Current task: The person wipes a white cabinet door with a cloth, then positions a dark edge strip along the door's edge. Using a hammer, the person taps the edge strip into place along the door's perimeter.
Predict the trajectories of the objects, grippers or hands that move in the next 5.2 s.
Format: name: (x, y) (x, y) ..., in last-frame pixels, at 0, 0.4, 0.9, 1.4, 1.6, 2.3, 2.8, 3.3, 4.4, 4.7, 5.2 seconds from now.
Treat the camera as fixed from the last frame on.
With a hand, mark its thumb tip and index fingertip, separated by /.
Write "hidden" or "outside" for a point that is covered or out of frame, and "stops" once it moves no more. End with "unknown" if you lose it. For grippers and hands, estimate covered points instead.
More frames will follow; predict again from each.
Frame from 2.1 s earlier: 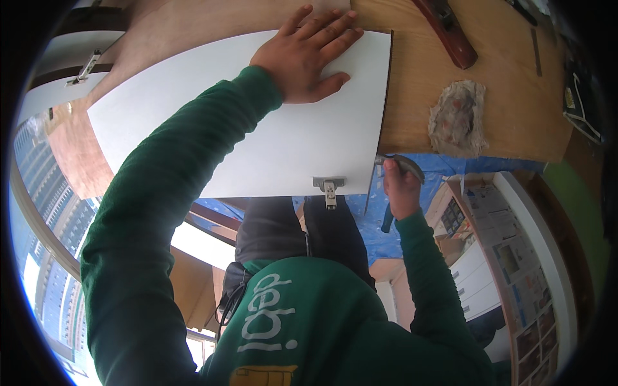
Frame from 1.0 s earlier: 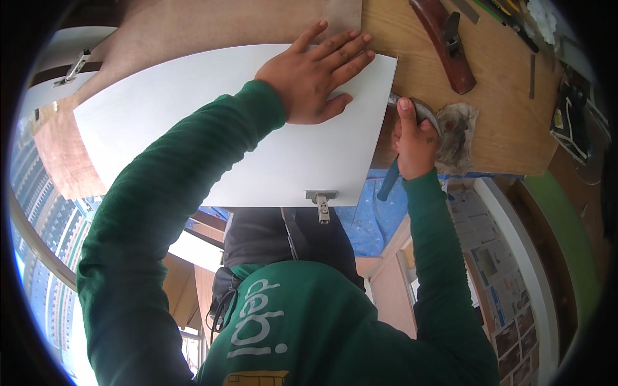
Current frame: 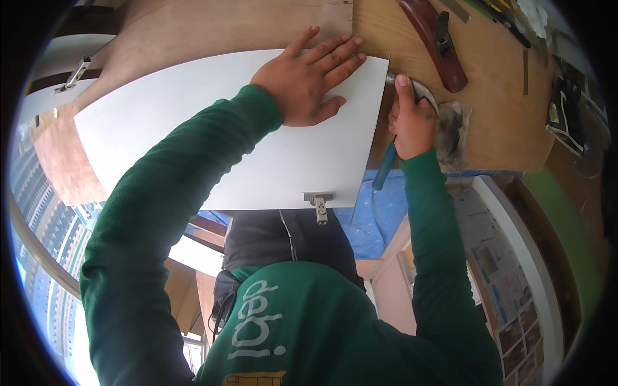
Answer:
claw hammer with blue handle: (408, 108) (390, 160) (376, 200) (368, 220) (385, 214) (370, 212) (373, 202) (372, 205) (375, 214) (370, 215) (371, 209)
left hand: (338, 94)/(364, 55) (340, 87)/(366, 48) (339, 90)/(359, 43) (334, 87)/(355, 40) (331, 84)/(354, 40) (330, 79)/(355, 42) stops
right hand: (403, 72)/(400, 98) (385, 136)/(381, 157) (369, 182)/(363, 198) (362, 204)/(355, 218) (383, 204)/(374, 209) (364, 205)/(355, 205) (369, 194)/(359, 192) (368, 197)/(359, 194) (369, 208)/(360, 209) (372, 207)/(361, 209) (365, 200)/(358, 197)

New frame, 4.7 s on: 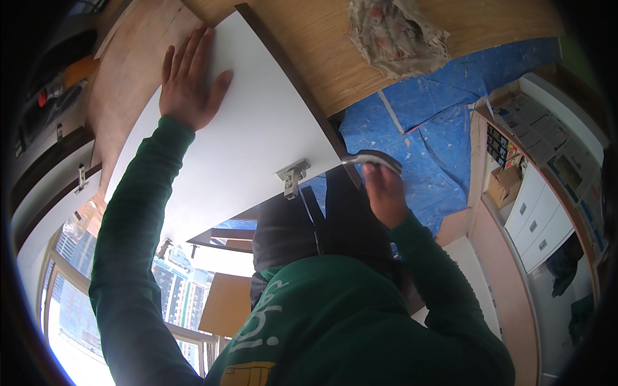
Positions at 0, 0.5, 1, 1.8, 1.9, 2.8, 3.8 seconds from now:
claw hammer with blue handle: (378, 171) (378, 162) (360, 121) (359, 123) (351, 109) (332, 65) (299, 8)
right hand: (373, 161)/(367, 168) (362, 155)/(359, 155) (340, 115)/(339, 116) (338, 113)/(338, 118) (331, 99)/(331, 106) (310, 52)/(313, 75) outside/(285, 23)

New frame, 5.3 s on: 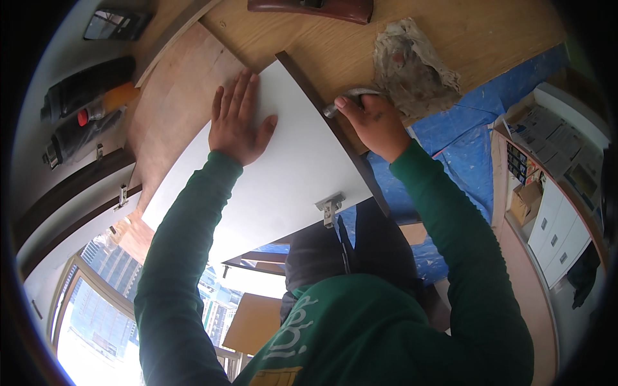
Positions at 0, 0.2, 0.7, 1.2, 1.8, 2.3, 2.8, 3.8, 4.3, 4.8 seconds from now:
claw hammer with blue handle: (363, 106) (352, 90) (350, 83) (338, 68) (325, 52) (323, 49) (361, 112) (390, 160) (405, 190) (398, 184)
right hand: (336, 100)/(355, 118) (324, 86)/(346, 102) (322, 77)/(342, 95) (309, 60)/(327, 82) (297, 44)/(317, 65) (295, 40)/(315, 64) (339, 102)/(346, 114) (370, 150)/(373, 158) (389, 182)/(391, 191) (382, 173)/(383, 181)

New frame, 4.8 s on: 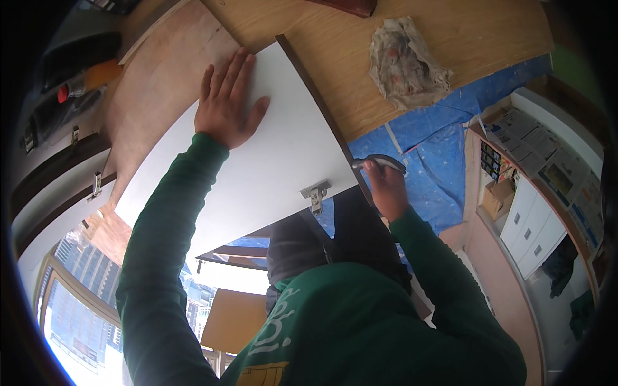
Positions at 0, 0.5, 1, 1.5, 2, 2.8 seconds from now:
claw hammer with blue handle: (382, 173) (372, 149) (373, 150) (343, 83) (319, 34) (370, 136)
right hand: (367, 162)/(366, 170) (353, 138)/(353, 144) (353, 143)/(354, 147) (319, 73)/(324, 84) (290, 27)/(308, 48) (349, 124)/(354, 135)

